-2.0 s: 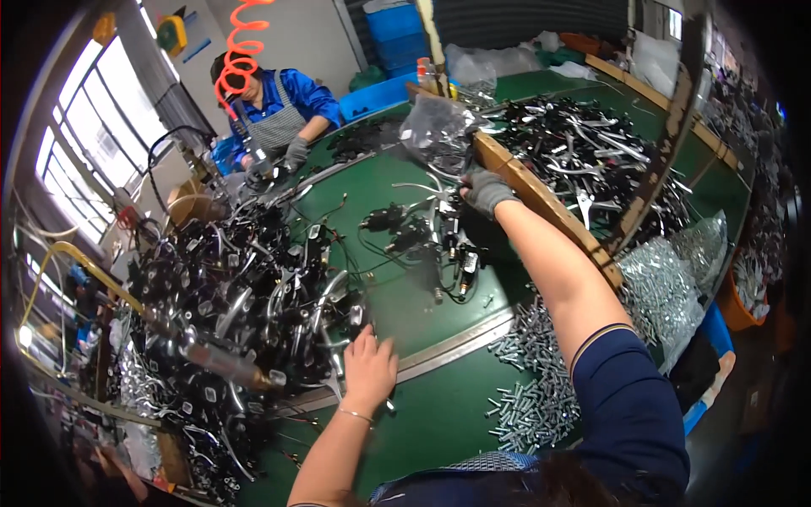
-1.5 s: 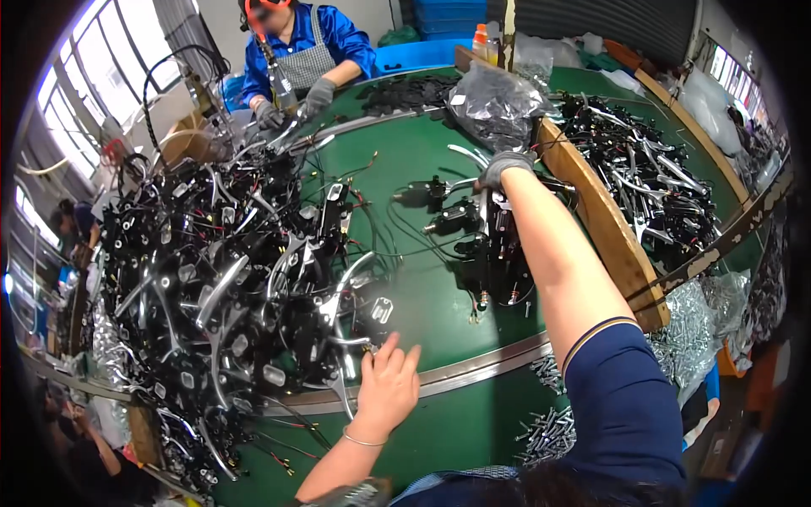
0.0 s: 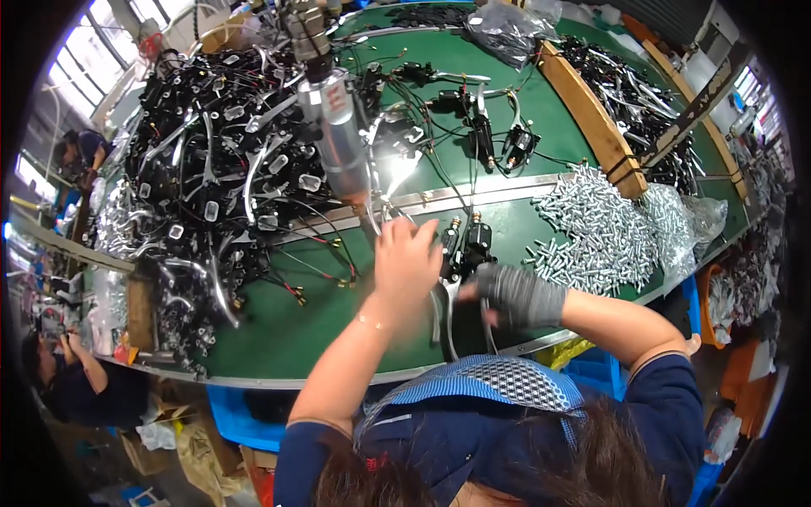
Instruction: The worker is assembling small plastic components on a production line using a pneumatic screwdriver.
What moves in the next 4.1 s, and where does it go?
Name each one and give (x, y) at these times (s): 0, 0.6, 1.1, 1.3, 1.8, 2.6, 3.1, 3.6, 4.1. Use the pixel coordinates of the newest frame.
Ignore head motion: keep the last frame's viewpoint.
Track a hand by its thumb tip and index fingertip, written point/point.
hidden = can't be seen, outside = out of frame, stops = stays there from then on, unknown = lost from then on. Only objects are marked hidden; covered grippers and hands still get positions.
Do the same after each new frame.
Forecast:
black and silver brake lever: hidden (365, 293) (378, 293) (386, 293) (372, 298) (364, 286) stops
black and silver brake lever: (450, 279) (450, 279) (446, 279) (421, 286) (408, 290) (393, 280) stops
black and silver brake lever: (479, 266) (503, 258) (498, 257) (498, 257) (457, 280) hidden hidden hidden hidden
black and silver brake lever: (480, 117) (480, 117) (480, 117) (480, 117) (480, 117) (480, 117) (516, 150) (473, 215) (456, 248)
black and silver brake lever: (518, 124) (518, 124) (518, 124) (518, 124) (518, 124) (518, 124) (522, 142) (498, 204) (493, 241)
left hand: (439, 245)/(431, 227) (391, 270)/(380, 268) (383, 267)/(377, 250) (426, 268)/(423, 244) (421, 273)/(428, 244) (460, 266)/(457, 238) (488, 237)/(485, 205) (477, 208)/(456, 176) (464, 241)/(475, 194)
right hand: (487, 334)/(455, 318) (502, 272)/(507, 229) (427, 271)/(420, 250) (424, 271)/(421, 253) (441, 259)/(447, 242) (502, 120)/(483, 102) (534, 170)/(540, 165) (495, 237)/(480, 246) (482, 282)/(498, 252)

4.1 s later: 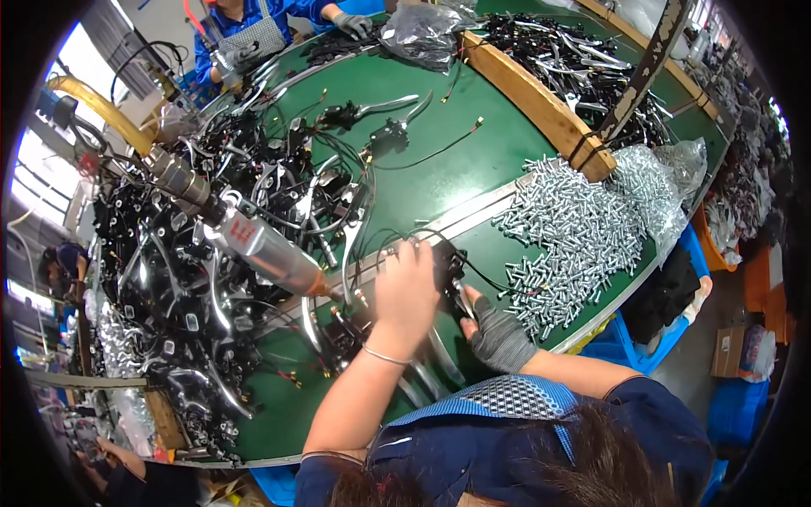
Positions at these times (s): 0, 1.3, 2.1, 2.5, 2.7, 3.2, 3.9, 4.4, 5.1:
black and silver brake lever: (418, 311) hidden (420, 332) stops
black and silver brake lever: (456, 289) hidden (443, 321) stops
black and silver brake lever: (400, 125) (400, 125) (457, 177) (490, 294) (486, 303) (467, 301) (470, 301) (452, 315) (452, 315)
black and silver brake lever: (360, 112) (360, 112) (470, 169) (517, 291) (517, 296) (490, 298) (496, 299) (474, 310) (474, 310)
left hand: (431, 289)/(427, 240) (471, 285)/(469, 273) (459, 283)/(455, 272) (478, 277)/(467, 258) (481, 281)/(470, 266) (470, 284)/(457, 267) (482, 254)/(479, 240) (327, 369)/(320, 359) (264, 405)/(255, 400)
right hand: (461, 323)/(470, 287) (401, 113)/(368, 85) (474, 204)/(479, 220) (505, 316)/(495, 326) (508, 327)/(508, 323) (488, 324)/(494, 307) (525, 345)/(522, 333) (515, 346)/(509, 336) (541, 332)/(532, 323)

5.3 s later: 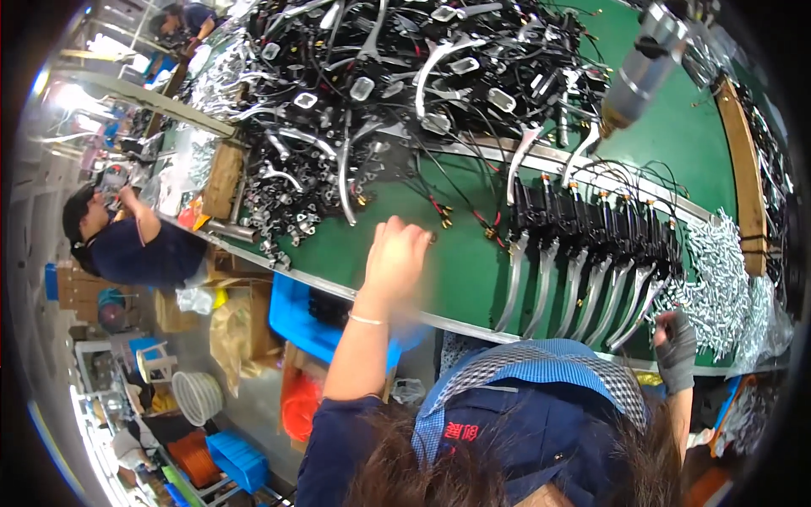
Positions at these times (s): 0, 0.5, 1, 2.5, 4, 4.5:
silver pneumatic screwdriver: (641, 70) (641, 70) (641, 70) (641, 70) (630, 47) (673, 136)
black and silver brake lever: (518, 241) (518, 241) (518, 241) (518, 241) (521, 229) (528, 226)
small black clamp: (428, 237) (425, 229) (431, 241) (538, 265) (530, 211) (533, 210)
small silver bolts: hidden (643, 308) (622, 302) (558, 260) hidden hidden
left hand: (415, 230)/(411, 220) (422, 236)/(415, 220) (432, 249)/(426, 225) (533, 277)/(535, 255) (531, 223)/(529, 204) (530, 224)/(526, 208)
right hand: (657, 334)/(660, 325) (654, 308)/(650, 301) (633, 303)/(631, 295) (561, 271)/(564, 260) (569, 49)/(601, 31) (619, 129)/(622, 109)

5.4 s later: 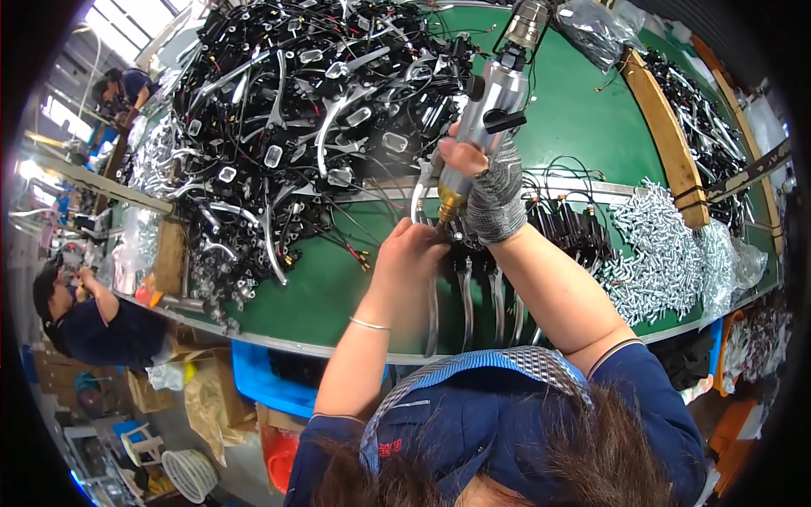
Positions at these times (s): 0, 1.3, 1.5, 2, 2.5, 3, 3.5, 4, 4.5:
silver pneumatic screwdriver: (482, 131) (499, 85) stops
small black clamp: hidden (340, 266) (343, 278) (324, 291) (373, 277) (396, 286) (484, 275) (491, 282) (518, 280)
small silver bolts: hidden hidden hidden hidden hidden hidden hidden (606, 254) (576, 274)
left hand: (441, 248)/(430, 237) (341, 273)/(328, 263) (353, 283)/(337, 273) (332, 296)/(321, 288) (375, 284)/(363, 273) (406, 291)/(397, 275) (484, 286)/(480, 266) (489, 296)/(492, 274) (510, 294)/(510, 273)
right hand: (446, 149)/(453, 121) (622, 260)/(624, 253) (624, 263)/(623, 253) (610, 268)/(610, 262) (609, 274)/(613, 267) (616, 258)/(618, 248) (618, 258)/(620, 253) (613, 260)/(610, 248) (574, 282)/(582, 276)

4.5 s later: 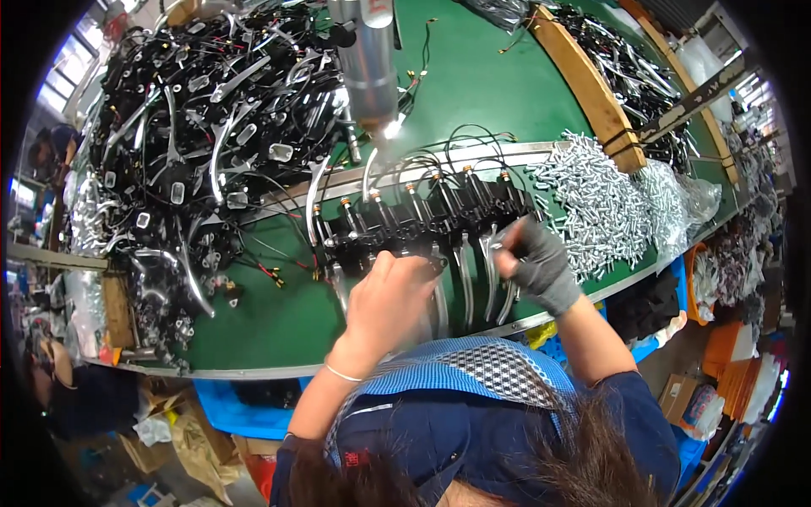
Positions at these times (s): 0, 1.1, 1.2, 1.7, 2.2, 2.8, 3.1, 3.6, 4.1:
silver pneumatic screwdriver: (367, 61) (367, 61) (367, 61) (414, 65) (431, 110) (386, 111) (387, 121) (342, 52) (342, 52)
small black clamp: (431, 266) (399, 262) (376, 241) (370, 232) (375, 233) (371, 235) (369, 235) hidden hidden
small silver bolts: (497, 247) (405, 256) (378, 243) (372, 231) hidden hidden hidden hidden hidden
left hand: (426, 282)/(419, 261) (395, 277)/(394, 254) (381, 251)/(377, 229) (374, 247)/(363, 230) (374, 249)/(364, 235) (376, 250)/(364, 236) (377, 248)/(365, 235) (250, 285)/(238, 280) (254, 287)/(235, 279)
right hand: (496, 256)/(504, 248) (415, 256)/(423, 226) (407, 187)/(445, 126) (363, 94)/(395, 55) (405, 128)/(413, 99) (368, 132)/(377, 101) (370, 144)/(370, 120) (552, 130)/(554, 115) (562, 197)/(565, 191)

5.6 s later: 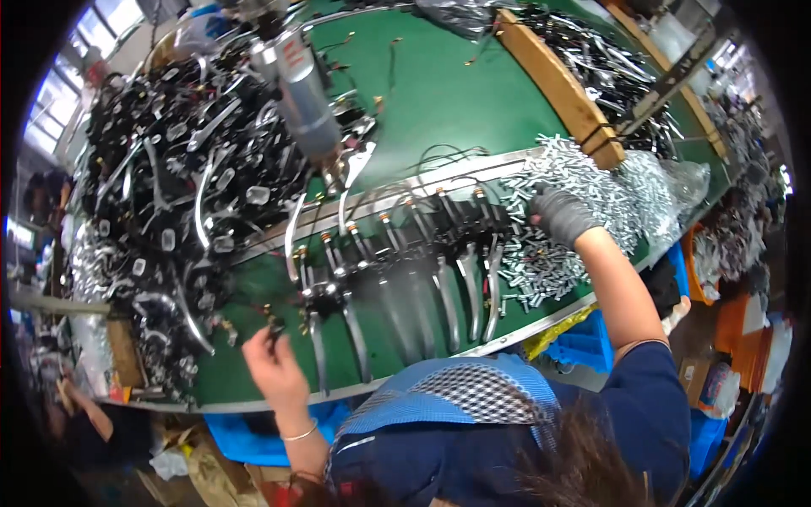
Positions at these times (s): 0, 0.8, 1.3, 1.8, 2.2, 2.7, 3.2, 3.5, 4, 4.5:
silver pneumatic screwdriver: (302, 101) (302, 101) (302, 101) (302, 101) (302, 101) (302, 101) (345, 87) (406, 130) (418, 138) (384, 141)
small black clamp: (274, 333) (368, 304) (405, 286) (411, 292) (395, 296) (392, 295) (378, 255) (382, 256) stops
small silver bolts: hidden hidden (450, 273) (419, 284) (397, 294) (386, 272) (377, 252) (379, 255) (381, 252) hidden
left hand: (282, 339)/(273, 331) (371, 315)/(365, 295) (404, 299)/(395, 278) (407, 309)/(402, 290) (397, 306)/(389, 290) (390, 307)/(387, 286) (385, 268)/(370, 251) stops
right hand: (534, 219)/(536, 213) (525, 199)/(530, 189) (455, 278)/(465, 263) (425, 281)/(435, 287) (411, 298)/(414, 298) (410, 298)/(412, 269) (317, 136)/(347, 78) (376, 140)/(395, 106) (391, 148)/(402, 122) (368, 147)/(376, 120)

